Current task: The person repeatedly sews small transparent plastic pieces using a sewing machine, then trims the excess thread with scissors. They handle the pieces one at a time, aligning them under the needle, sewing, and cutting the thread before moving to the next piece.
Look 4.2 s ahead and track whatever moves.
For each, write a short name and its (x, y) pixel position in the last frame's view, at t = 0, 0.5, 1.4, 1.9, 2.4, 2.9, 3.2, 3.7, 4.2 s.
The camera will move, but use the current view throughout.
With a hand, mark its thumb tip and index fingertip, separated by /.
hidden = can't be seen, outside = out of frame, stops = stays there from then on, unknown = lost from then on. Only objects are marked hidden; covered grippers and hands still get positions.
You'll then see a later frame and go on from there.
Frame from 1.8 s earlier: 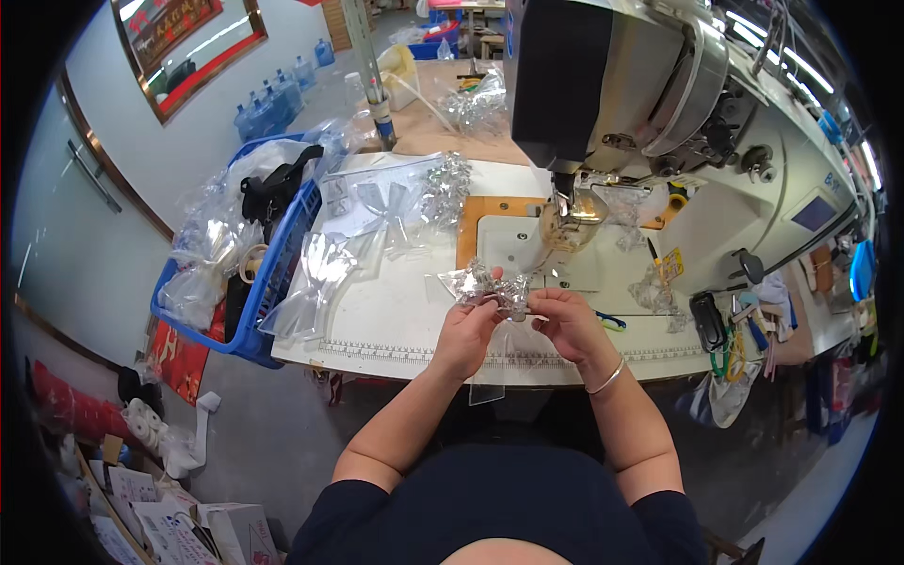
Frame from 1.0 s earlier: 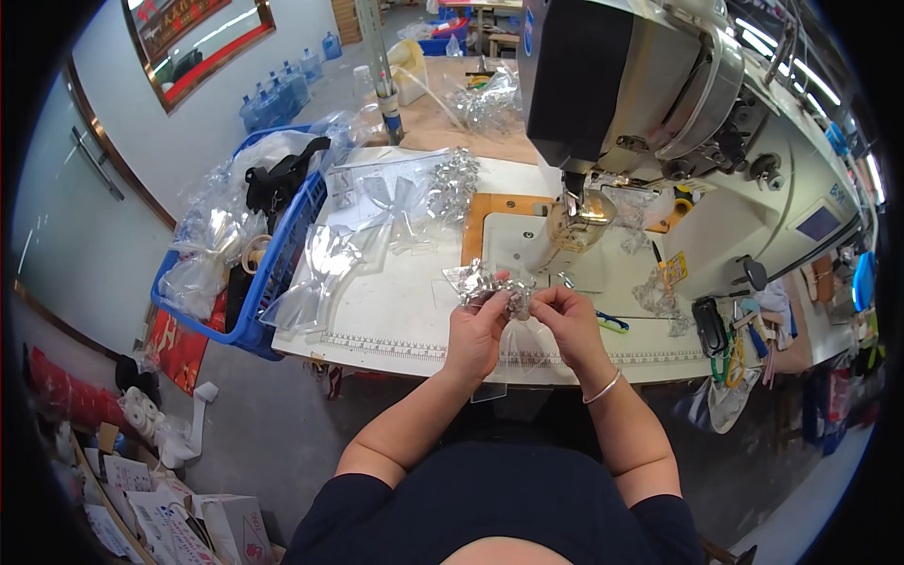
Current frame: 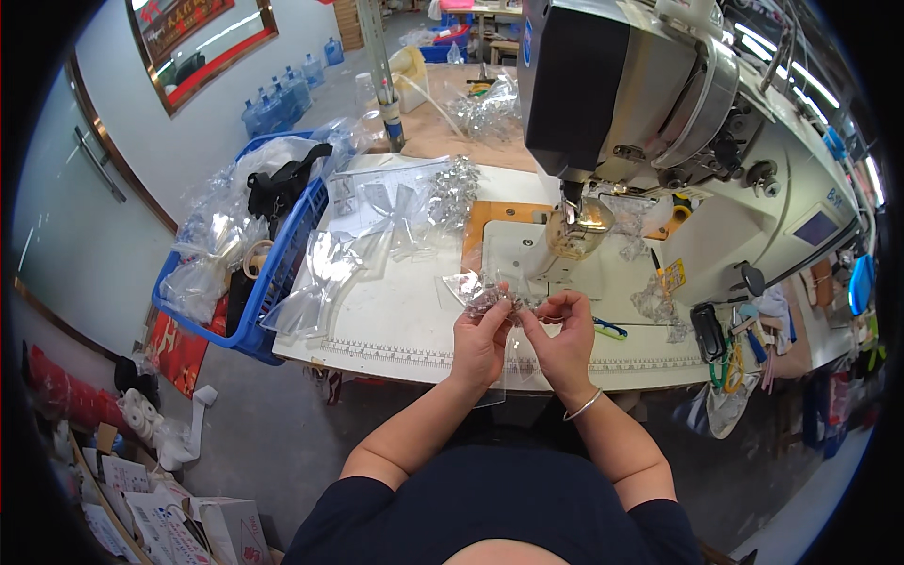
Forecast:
silver bow with clear plastic backing: (501, 302) (501, 308) (495, 292) (502, 296) (502, 295) (505, 299) (523, 304) (555, 238) (561, 213)
left hand: (502, 305)/(502, 283) (500, 307)/(503, 289) (493, 286)/(491, 271) (496, 294)/(495, 280) (497, 296)/(498, 287) (502, 303)/(501, 290) (526, 319)/(530, 274) (553, 253)/(547, 234) (560, 216)/(552, 200)
right hand: (522, 317)/(550, 299) (522, 323)/(551, 303) (523, 310)/(532, 291) (537, 325)/(522, 315) (535, 337)/(527, 328) (537, 330)/(532, 321) (557, 306)/(559, 296) (587, 242)/(594, 238) (590, 209)/(589, 211)

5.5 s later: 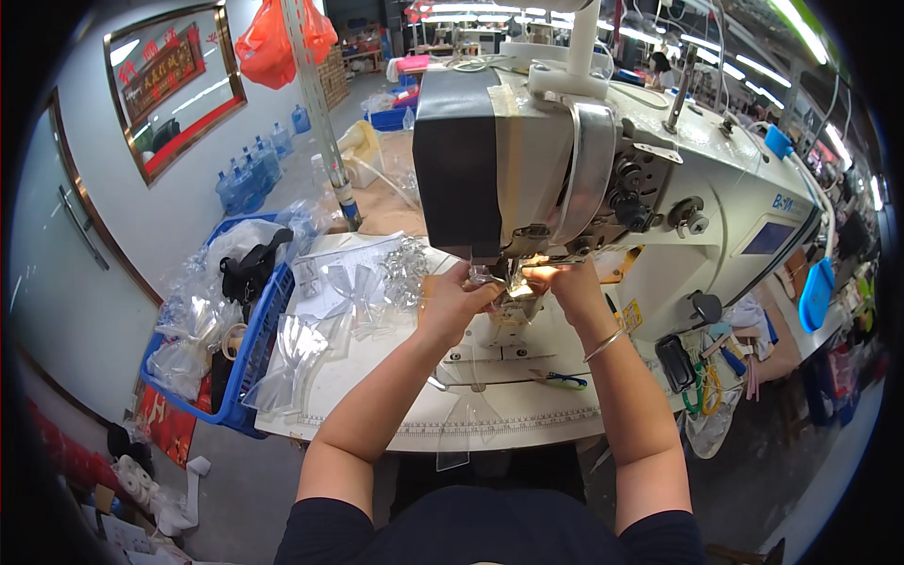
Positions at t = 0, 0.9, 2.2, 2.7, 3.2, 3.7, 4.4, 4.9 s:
silver bow with clear plastic backing: (500, 284) (404, 355) (437, 391) (481, 410) (483, 411) (476, 392) (455, 409) (434, 391)
blue and green thread snips: (561, 379) hidden (487, 388) (509, 403) (507, 406) (514, 390) (476, 386) (486, 358)
left hand: (499, 284)/(492, 271) (421, 366)/(410, 342) (453, 399)/(448, 382) (466, 428)/(485, 429) (471, 427)/(487, 428) (457, 395)/(461, 381) (441, 403)/(464, 409) (423, 383)/(426, 358)
right hand: (526, 269)/(531, 266) (508, 383)/(511, 351) (491, 398)/(497, 381) (517, 416)/(517, 403) (516, 415)/(524, 409) (491, 400)/(488, 390) (460, 399)/(452, 393) (470, 370)/(451, 376)

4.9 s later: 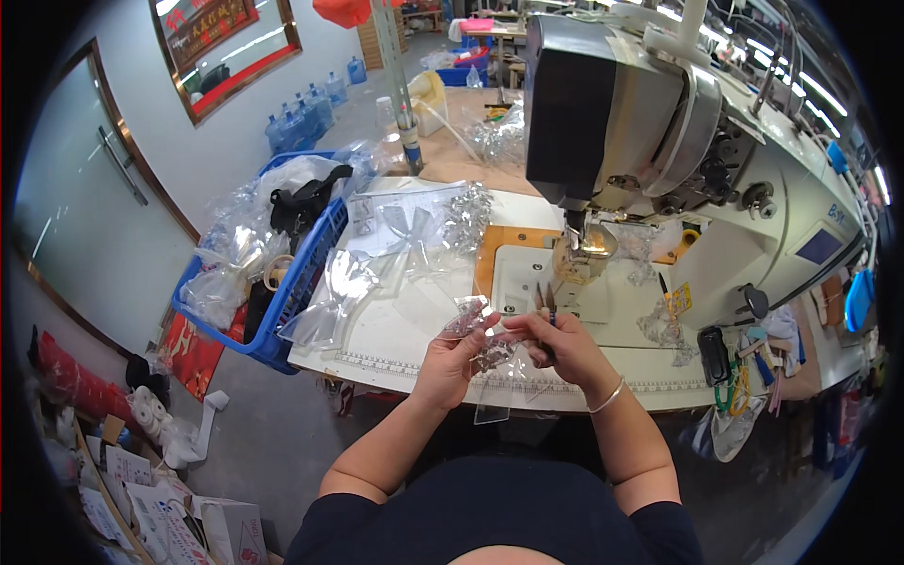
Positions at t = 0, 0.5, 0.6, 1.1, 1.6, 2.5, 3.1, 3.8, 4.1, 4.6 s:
silver bow with clear plastic backing: (487, 339) (478, 322) (475, 311) (458, 192) (470, 172) (473, 187) hidden hidden hidden hidden
blue and green thread snips: (547, 311) (548, 325) (550, 325) (612, 368) (603, 370) (611, 359) (622, 356) stops
clear plastic bow-shaped piece: (503, 386) (503, 386) (503, 386) (503, 386) (503, 386) (503, 386) (515, 371) (509, 358) (519, 359) (521, 354)
left hand: (477, 329)/(483, 305) (471, 315)/(472, 282) (468, 305)/(471, 273) (460, 194)/(465, 177) (484, 181)/(486, 166) (463, 185)/(439, 171) (504, 396)/(487, 370) (502, 373)/(495, 344) (498, 359)/(496, 342) (507, 361)/(500, 362)
right hand: (527, 321)/(507, 326) (525, 340)/(516, 332) (531, 343)/(522, 336) (612, 373)/(615, 357) (611, 378)/(612, 361) (605, 367)/(619, 350) (526, 385)/(536, 353) (522, 374)/(521, 351) (504, 383)/(501, 361) (512, 366)/(520, 326)

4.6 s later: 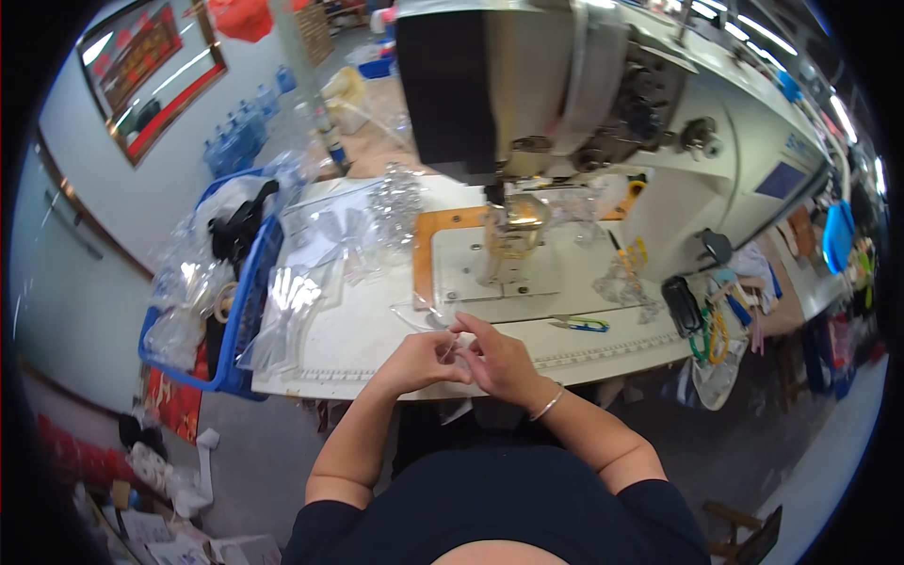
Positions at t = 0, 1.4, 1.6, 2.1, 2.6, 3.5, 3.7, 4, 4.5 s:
silver bow: (621, 281) (621, 281) (621, 281) (617, 275) (512, 304) (495, 328) (475, 333) (468, 338) (469, 341)
clear plastic bow-shaped piece: (455, 349) (458, 365) (463, 365) (445, 341) (507, 336) (479, 339) (475, 349) (472, 353) (473, 356)
left hand: (460, 350)/(455, 351) (449, 361)/(447, 359) (451, 360)/(448, 360) (431, 338)/(437, 332) (501, 343)/(506, 338) (460, 341)/(465, 334) (458, 337)/(466, 330) (460, 341)/(460, 330) (462, 341)/(453, 328)
right hand: (464, 355)/(462, 313) (472, 361)/(473, 354) (478, 360)/(484, 354) (618, 275)/(620, 253) (514, 305)/(510, 271) (494, 325)/(491, 321) (480, 331)/(478, 323) (478, 344)/(475, 333) (478, 345)/(475, 332)

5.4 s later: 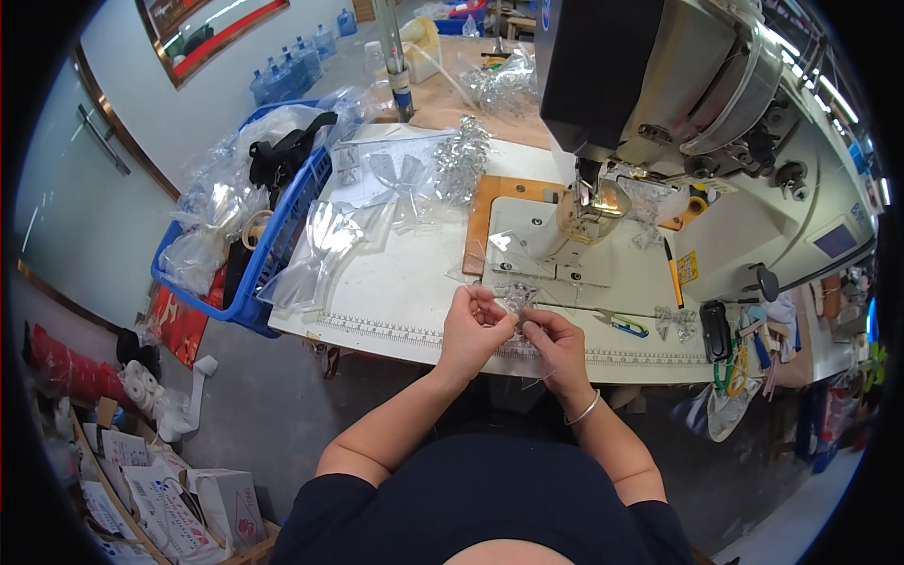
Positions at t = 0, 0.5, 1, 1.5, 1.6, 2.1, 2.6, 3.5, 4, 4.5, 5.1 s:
silver bow: (517, 319) (516, 322) (515, 325) (525, 327) (525, 329) (537, 332) (579, 295) (585, 217) (583, 198) stops
clear plastic bow-shaped piece: (518, 335) (515, 337) (511, 342) (521, 345) (521, 345) (531, 351) (572, 301) (560, 223) (557, 203) stops
left hand: (511, 317)/(495, 294) (510, 323)/(497, 292) (507, 330)/(498, 302) (518, 337)/(507, 303) (518, 341)/(508, 300) (531, 341)/(530, 306) (580, 310)/(588, 283) (573, 207)/(565, 202) (563, 192)/(558, 184) (557, 187)/(556, 183) (558, 183)/(554, 175)
right hand: (525, 326)/(522, 312) (528, 330)/(521, 320) (521, 329)/(516, 330) (522, 327)/(533, 305) (525, 327)/(534, 308) (537, 327)/(543, 315) (610, 295)/(608, 286) (612, 229)/(606, 226) (603, 209)/(610, 212) (601, 204)/(608, 202) (601, 202)/(608, 200)

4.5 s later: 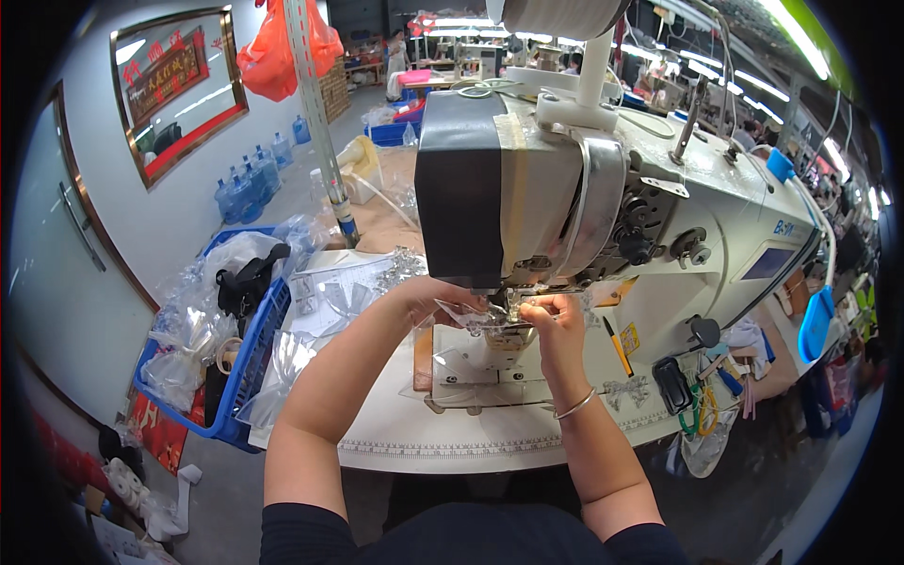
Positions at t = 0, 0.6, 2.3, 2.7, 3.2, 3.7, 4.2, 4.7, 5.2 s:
blue and green thread snips: hidden hidden (482, 411) (477, 428) (503, 437) (498, 438) (548, 396) (508, 411) (574, 398)
silver bow: (496, 316) (495, 317) (438, 426) (441, 439) (453, 417) (454, 422) (445, 403) (447, 393) (457, 399)
clear plastic bow-shaped piece: (482, 318) (480, 319) (431, 438) (433, 449) (463, 433) (471, 451) (444, 405) (447, 397) (457, 403)
left hand: (482, 305)/(483, 299) (482, 301)/(479, 292) (435, 430)/(435, 394) (439, 442)/(442, 405) (445, 445)/(450, 445) (446, 449)/(452, 449) (445, 424)/(435, 387) (441, 396)/(430, 384) (451, 397)/(436, 387)
right hand: (526, 309)/(533, 306) (526, 308)/(533, 303) (499, 417)/(496, 393) (492, 427)/(486, 411) (515, 442)/(511, 423) (504, 444)/(502, 430) (534, 401)/(524, 387) (497, 411)/(498, 405) (494, 407)/(502, 392)

